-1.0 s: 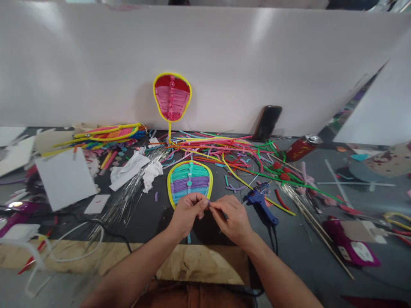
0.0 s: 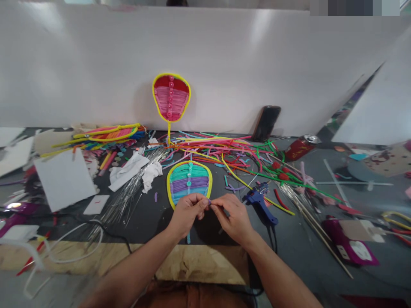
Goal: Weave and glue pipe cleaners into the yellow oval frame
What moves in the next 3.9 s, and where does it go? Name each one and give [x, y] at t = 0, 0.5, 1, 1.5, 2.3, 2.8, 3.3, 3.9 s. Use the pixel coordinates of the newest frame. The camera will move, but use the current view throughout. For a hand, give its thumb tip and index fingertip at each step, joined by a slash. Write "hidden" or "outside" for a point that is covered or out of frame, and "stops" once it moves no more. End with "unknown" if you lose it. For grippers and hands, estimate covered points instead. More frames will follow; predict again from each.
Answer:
left hand: [210, 199]/[208, 205] [212, 205]/[208, 209] [210, 200]/[208, 207] [212, 203]/[207, 208] [214, 206]/[210, 211] [210, 200]/[207, 205] stops

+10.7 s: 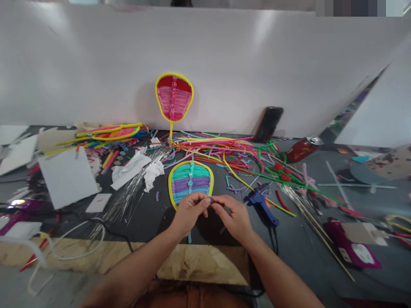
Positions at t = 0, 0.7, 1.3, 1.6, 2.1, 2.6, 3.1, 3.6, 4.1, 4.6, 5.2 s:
small purple pipe cleaner coil: [211, 200] [210, 198] [205, 199] [192, 209] [195, 210] [198, 210] [196, 213] [197, 213] [191, 208] [184, 189] [190, 188]
blue hot glue gun: [259, 203] [259, 203] [259, 200] [267, 199] [298, 212] [235, 234] [231, 234] [230, 235] [236, 226] [261, 213] [262, 212]
left hand: [211, 199]/[210, 204] [213, 200]/[210, 203] [207, 200]/[204, 205] [194, 210]/[192, 214] [197, 210]/[195, 215] [200, 210]/[198, 214] [198, 212]/[196, 215] [198, 213]/[197, 217] [191, 209]/[191, 214] [184, 192]/[184, 195] [188, 192]/[188, 190]
right hand: [214, 204]/[208, 201] [228, 197]/[222, 195] [259, 210]/[263, 198] [269, 207]/[271, 196] [280, 211]/[278, 210] [225, 241]/[226, 243] [221, 241]/[222, 242] [220, 242]/[224, 246] [225, 232]/[226, 235] [251, 214]/[246, 217] [252, 215]/[247, 216]

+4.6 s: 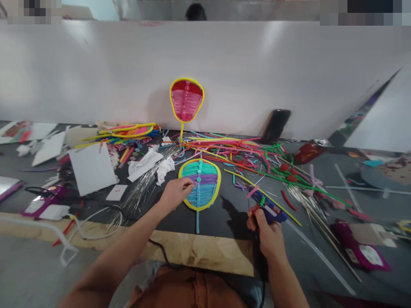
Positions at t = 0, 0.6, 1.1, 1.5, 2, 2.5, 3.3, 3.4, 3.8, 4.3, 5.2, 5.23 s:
blue hot glue gun: [267, 208] [268, 206] [268, 206] [268, 206] [267, 207] [268, 207] [268, 207] [268, 207] [268, 207] [267, 206] [275, 213] [277, 214]
left hand: [193, 185]/[193, 188] [197, 186]/[197, 185] [195, 184]/[200, 183] [196, 185]/[201, 186] [189, 190]/[200, 186] [194, 186]/[197, 183] [200, 186]/[199, 186] [199, 186]/[199, 185] [190, 192]/[201, 186] [189, 189]/[198, 182] [191, 219]/[194, 207] [191, 218]/[192, 206]
right hand: [257, 208]/[252, 211] [258, 208]/[253, 210] [257, 208]/[253, 211] [256, 207]/[252, 210] [256, 208]/[251, 211] [256, 208]/[251, 211] [256, 208]/[251, 212] [256, 208]/[250, 212] [256, 209]/[250, 212] [256, 209]/[250, 213] [264, 211]/[258, 213] [265, 212]/[260, 213]

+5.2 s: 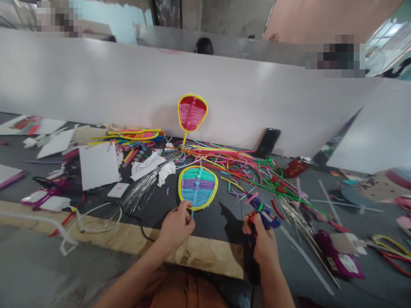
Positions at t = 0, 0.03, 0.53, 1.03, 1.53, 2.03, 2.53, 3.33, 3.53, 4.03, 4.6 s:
teal and purple pipe cleaner fan with yellow frame: [198, 187] [198, 186] [188, 186] [191, 182] [182, 166] [197, 174] [208, 180] [208, 182] [207, 181] [207, 181] [195, 181]
small purple pipe cleaner coil: [196, 188] [196, 187] [187, 186] [193, 185] [182, 169] [195, 177] [206, 185] [208, 185] [206, 184] [206, 185] [194, 181]
blue hot glue gun: [264, 214] [266, 215] [290, 227] [282, 217] [262, 205] stops
left hand: [188, 219]/[192, 208] [188, 218]/[190, 207] [171, 211]/[172, 203] [167, 219]/[173, 206] [177, 209]/[177, 201] [185, 219]/[188, 208] [193, 222]/[196, 215] [193, 225]/[196, 218] [194, 224]/[197, 216] [193, 222]/[196, 214] [191, 211]/[188, 203]
right hand: [255, 213]/[250, 216] [256, 214]/[251, 216] [278, 225]/[273, 229] [269, 220]/[273, 219] [257, 205]/[260, 197] [207, 197]/[205, 205] [212, 194]/[209, 186] [209, 190]/[208, 183] [209, 190]/[208, 187] [210, 190]/[212, 190] [242, 219]/[252, 238]

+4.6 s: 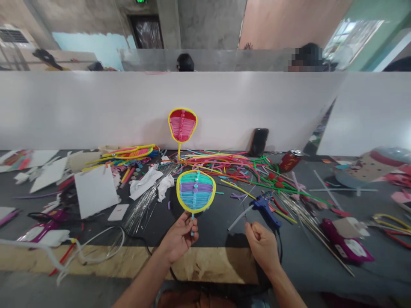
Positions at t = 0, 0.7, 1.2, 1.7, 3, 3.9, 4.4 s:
short purple pipe cleaner piece: hidden hidden hidden [255, 187] [219, 200] [212, 207] [217, 209]
left hand: [196, 222]/[192, 214] [178, 227]/[167, 246] [193, 236]/[197, 238] [187, 231]/[192, 225] [209, 203]/[217, 199] [209, 207]/[212, 207] [218, 213]/[216, 215]
right hand: [247, 222]/[260, 240] [246, 230]/[258, 248] [245, 196]/[240, 196] [256, 192]/[253, 191] [224, 203]/[222, 208] [217, 207]/[215, 211] [221, 204]/[220, 209]

